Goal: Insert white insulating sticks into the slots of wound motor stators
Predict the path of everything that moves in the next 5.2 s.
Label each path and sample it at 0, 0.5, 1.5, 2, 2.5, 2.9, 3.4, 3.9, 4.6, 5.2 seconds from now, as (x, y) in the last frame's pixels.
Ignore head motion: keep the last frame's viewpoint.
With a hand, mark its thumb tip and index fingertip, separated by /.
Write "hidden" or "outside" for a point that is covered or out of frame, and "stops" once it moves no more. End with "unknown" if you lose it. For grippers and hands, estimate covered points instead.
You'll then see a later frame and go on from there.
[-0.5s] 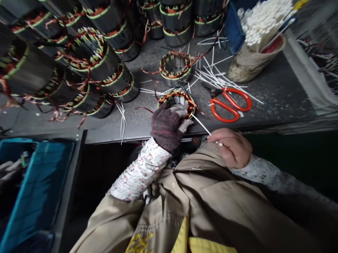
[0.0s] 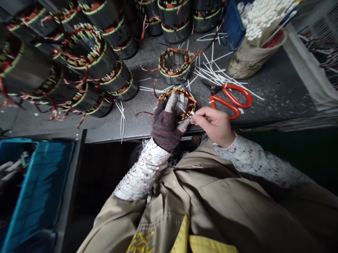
wound motor stator: (177, 105) (176, 104) (183, 107) (186, 106) (191, 106) (182, 105) stops
white plastic tie strip: (192, 114) (191, 117) (209, 102) (219, 95) (221, 90) (208, 72) (208, 67) stops
white plastic tie strip: hidden hidden hidden hidden hidden (210, 103) (230, 104) (205, 125) (198, 116) (192, 119)
left hand: (189, 117)/(179, 92) (187, 115)/(190, 109) (204, 123)/(189, 94) (180, 115)/(173, 112) (187, 127)/(184, 123) (195, 121)/(190, 117) (195, 121)/(190, 98) (196, 120)/(191, 96) (191, 115)/(193, 97) (191, 117)/(196, 110)
right hand: (195, 117)/(194, 124) (192, 116)/(194, 124) (217, 78)/(210, 102) (187, 124)/(187, 122) (275, 21)/(281, 29) (218, 128)/(214, 129) (229, 142)/(220, 143) (223, 139)/(220, 145) (202, 117)/(201, 122) (193, 119)/(199, 127)

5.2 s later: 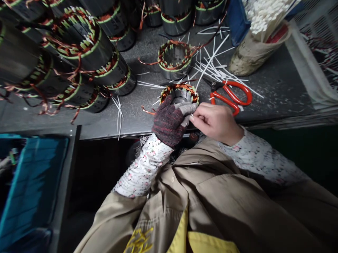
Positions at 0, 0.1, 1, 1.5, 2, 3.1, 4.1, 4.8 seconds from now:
wound motor stator: (180, 101) (179, 103) (188, 102) (190, 101) (182, 102) stops
white plastic tie strip: (209, 62) (209, 62) (169, 92) (170, 89) (162, 97) (162, 99) (159, 101) (159, 101)
white plastic tie strip: (191, 116) (195, 116) (217, 53) (214, 58) (185, 53) stops
white plastic tie strip: hidden hidden hidden hidden (239, 63) (210, 122) (196, 115) (196, 116)
left hand: (190, 114)/(196, 107) (192, 114)/(196, 108) (182, 118)/(185, 112) (190, 122)/(183, 119) (195, 119)/(190, 113) (195, 119)/(192, 93) (188, 112)/(189, 90) (191, 113)/(196, 106)
right hand: (193, 117)/(199, 124) (198, 118)/(205, 130) (196, 117)/(193, 115) (254, 37)/(257, 40) (237, 95)/(230, 100) (245, 123)/(214, 131) (194, 116)/(199, 117) (197, 116)/(197, 125)

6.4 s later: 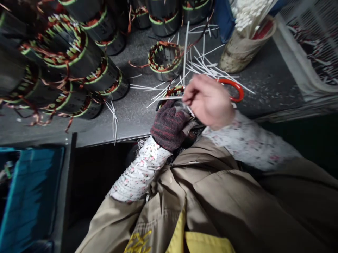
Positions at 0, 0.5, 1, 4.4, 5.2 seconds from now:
wound motor stator: (178, 104) (174, 103) (171, 109) (15, 14) (15, 14)
wound motor stator: (166, 60) (166, 60) (166, 60) (170, 103) (179, 102)
red-handled scissors: (228, 88) (218, 95) (212, 105) (223, 86) (223, 86)
white plastic tie strip: (172, 98) (179, 55) (173, 110) hidden hidden
left hand: (192, 121)/(185, 118) (190, 123)/(179, 114) (182, 129)/(174, 118) (183, 122)/(176, 109) (191, 142)/(188, 129)
right hand: (195, 78)/(196, 93) (219, 95)/(215, 84) (202, 104)/(197, 93) (195, 50)/(189, 48) (193, 71)/(197, 79)

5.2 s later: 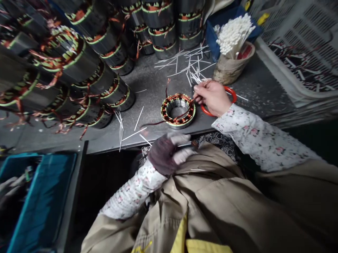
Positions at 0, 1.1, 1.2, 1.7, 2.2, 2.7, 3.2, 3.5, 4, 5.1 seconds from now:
white plastic tie strip: hidden (200, 128) (198, 127) (190, 122) (191, 123) (205, 108) (216, 96) (212, 97) (201, 78) (197, 75)
white plastic tie strip: hidden hidden hidden hidden hidden hidden hidden hidden (236, 55) (192, 116)
left hand: (189, 145)/(187, 134) (193, 126)/(183, 101) (193, 125)/(182, 102) (185, 119)/(186, 115) (187, 121)/(191, 117) (196, 123)/(182, 100) (178, 125)/(178, 119) (175, 125)/(184, 122) (189, 125)/(187, 119) (187, 117)/(184, 98)
right hand: (189, 86)/(194, 92) (214, 139)/(213, 145) (207, 131)/(206, 139) (193, 121)/(194, 129) (194, 123)/(203, 133) (201, 91)/(202, 108) (183, 127)/(185, 127) (226, 75)/(226, 80) (226, 75)/(227, 76) (194, 117)/(195, 123)

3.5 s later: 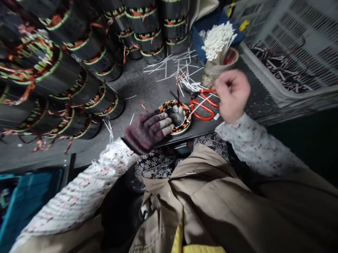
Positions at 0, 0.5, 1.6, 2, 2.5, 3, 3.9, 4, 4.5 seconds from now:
wound motor stator: (175, 117) (170, 118) (169, 118) (168, 117) (167, 117) (175, 114) (170, 116) stops
white plastic tie strip: (201, 103) (189, 85) (185, 83) (185, 82) (184, 81) (178, 80) (168, 77) (164, 78) (163, 77)
white plastic tie strip: hidden (221, 62) (184, 123) (182, 126) (182, 128) (166, 94) (180, 88) stops
white plastic tie strip: hidden hidden hidden hidden hidden hidden hidden (213, 108) (193, 135)
left hand: (167, 133)/(176, 129) (181, 132)/(179, 126) (179, 125)/(173, 106) (180, 125)/(182, 120) (181, 127)/(177, 126) unknown
right hand: (213, 82)/(213, 87) (213, 82)/(214, 82) (185, 124)/(187, 130) (183, 124)/(188, 129) (196, 132)/(198, 143) (167, 111)/(176, 117) unknown

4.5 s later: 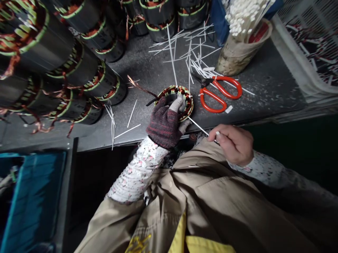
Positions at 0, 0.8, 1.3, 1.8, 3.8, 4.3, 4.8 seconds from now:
wound motor stator: (174, 103) (173, 104) (173, 104) (179, 105) (160, 104) outside outside
red-handled scissors: (217, 91) (217, 91) (217, 91) (217, 91) (204, 92) (211, 84) (211, 84)
white plastic tie strip: (172, 55) (171, 57) (172, 56) (185, 55) hidden hidden hidden
white plastic tie strip: (201, 129) (189, 119) (196, 118) (190, 116) hidden hidden hidden
left hand: (191, 121)/(189, 97) (185, 116)/(188, 112) (187, 116)/(188, 112) (192, 122)/(185, 123) (169, 110)/(165, 104) outside (110, 117)/(81, 90)
right hand: (216, 136)/(211, 144) (191, 117)/(193, 126) (197, 118)/(202, 131) (196, 84)/(202, 103) (197, 99)/(191, 80) (128, 100)/(122, 72) unknown

